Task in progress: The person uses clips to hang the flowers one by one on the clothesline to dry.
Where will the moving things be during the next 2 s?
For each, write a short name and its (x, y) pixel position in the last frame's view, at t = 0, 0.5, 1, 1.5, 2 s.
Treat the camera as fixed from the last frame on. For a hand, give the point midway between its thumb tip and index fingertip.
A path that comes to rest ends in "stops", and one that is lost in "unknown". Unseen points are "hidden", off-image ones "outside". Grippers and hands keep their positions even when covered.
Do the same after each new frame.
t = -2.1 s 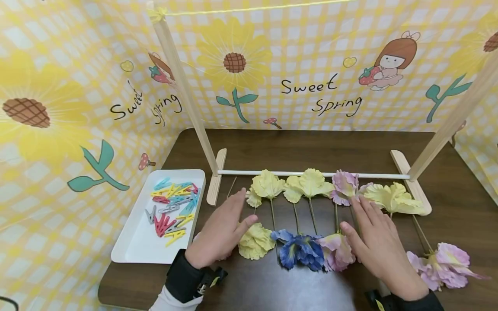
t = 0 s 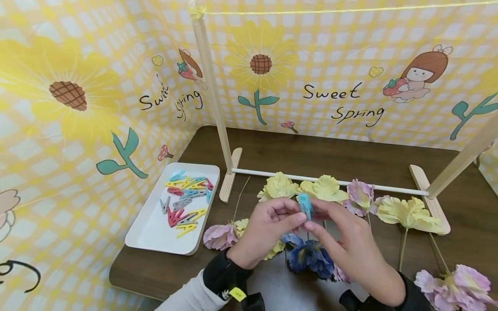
pink artificial flower: (220, 236) (220, 236) (217, 247) (214, 143) (218, 120)
light blue clothespin: (305, 206) (334, 199) (349, 196) (306, 55) outside
left hand: (295, 215) (230, 191) (226, 195) (217, 85) (220, 57)
right hand: (297, 212) (326, 204) (344, 198) (307, 54) outside

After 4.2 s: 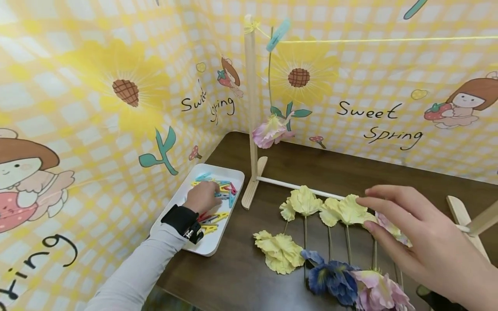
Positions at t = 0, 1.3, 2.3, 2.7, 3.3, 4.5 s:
yellow artificial flower: (279, 252) (279, 252) (279, 252) (283, 253) (245, 252) (284, 138)
gray clothespin: hidden (255, 182) (360, 190) (366, 194) (365, 193) (324, 26)
left hand: (212, 197) (244, 189) (277, 214) (279, 227) (248, 217) (288, 104)
right hand: (354, 213) (353, 216) (347, 194) (356, 198) (355, 194) (321, 19)

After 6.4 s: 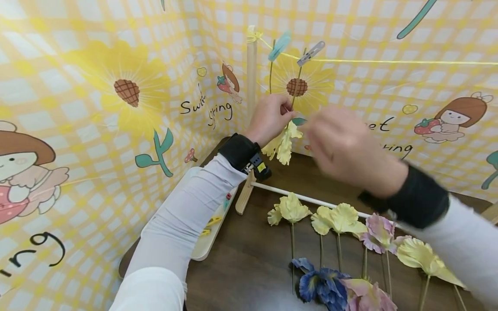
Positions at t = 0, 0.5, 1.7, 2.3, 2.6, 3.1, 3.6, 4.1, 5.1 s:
yellow artificial flower: (289, 209) (289, 209) (289, 209) (289, 209) (292, 208) (294, 206) (291, 205) (263, 234) (257, 277)
yellow clothespin: hidden hidden hidden (282, 203) (334, 218) (374, 217) (375, 219) (386, 217) (371, 220)
left hand: (287, 114) (242, 148) (201, 213) (266, 201) (316, 218) (287, 228) (281, 227) (272, 222) (258, 241)
right hand: (298, 130) (314, 225) (329, 236) (308, 217) (310, 217) (351, 214) (353, 218) (362, 216) (354, 214)

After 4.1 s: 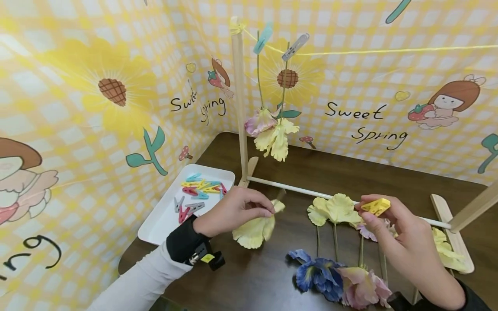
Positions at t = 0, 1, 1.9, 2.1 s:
yellow artificial flower: (255, 228) (253, 271) (303, 155) (304, 149)
yellow clothespin: (376, 206) (362, 211) (371, 76) (357, 40)
left hand: (264, 216) (254, 235) (305, 113) (304, 107)
right hand: (353, 206) (344, 205) (364, 78) (349, 45)

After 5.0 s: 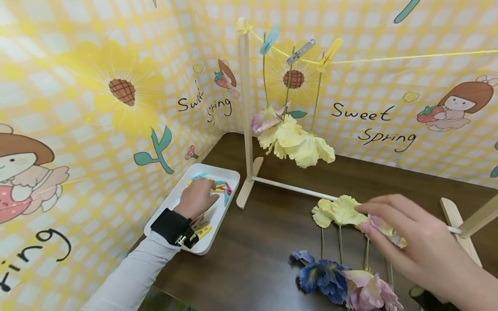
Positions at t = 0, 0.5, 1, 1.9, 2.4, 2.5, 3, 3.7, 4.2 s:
blue artificial flower: (321, 276) (321, 276) (321, 276) (321, 276) (322, 274) (322, 274) (299, 279) (336, 179) (329, 159)
gray clothespin: hidden hidden (221, 183) (359, 220) (406, 222) (409, 223) (411, 222) (429, 83) (382, 48)
left hand: (211, 191) (201, 209) (220, 183) (329, 204) (317, 237) (316, 237) (305, 237) (340, 133) (331, 115)
right hand: (350, 217) (356, 236) (355, 225) (357, 225) (402, 228) (404, 229) (405, 226) (425, 87) (380, 42)

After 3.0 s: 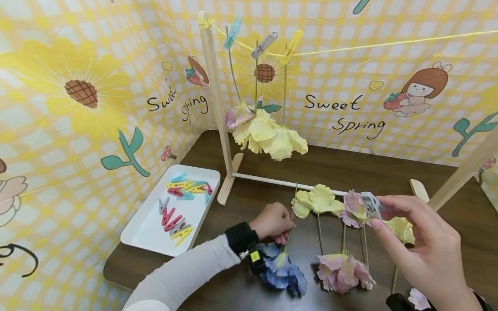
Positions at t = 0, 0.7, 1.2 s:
blue artificial flower: (280, 270) (303, 170) (298, 151)
gray clothespin: (371, 206) (382, 73) (340, 39)
left hand: (284, 229) (306, 124) (300, 107)
right hand: (366, 210) (379, 76) (337, 34)

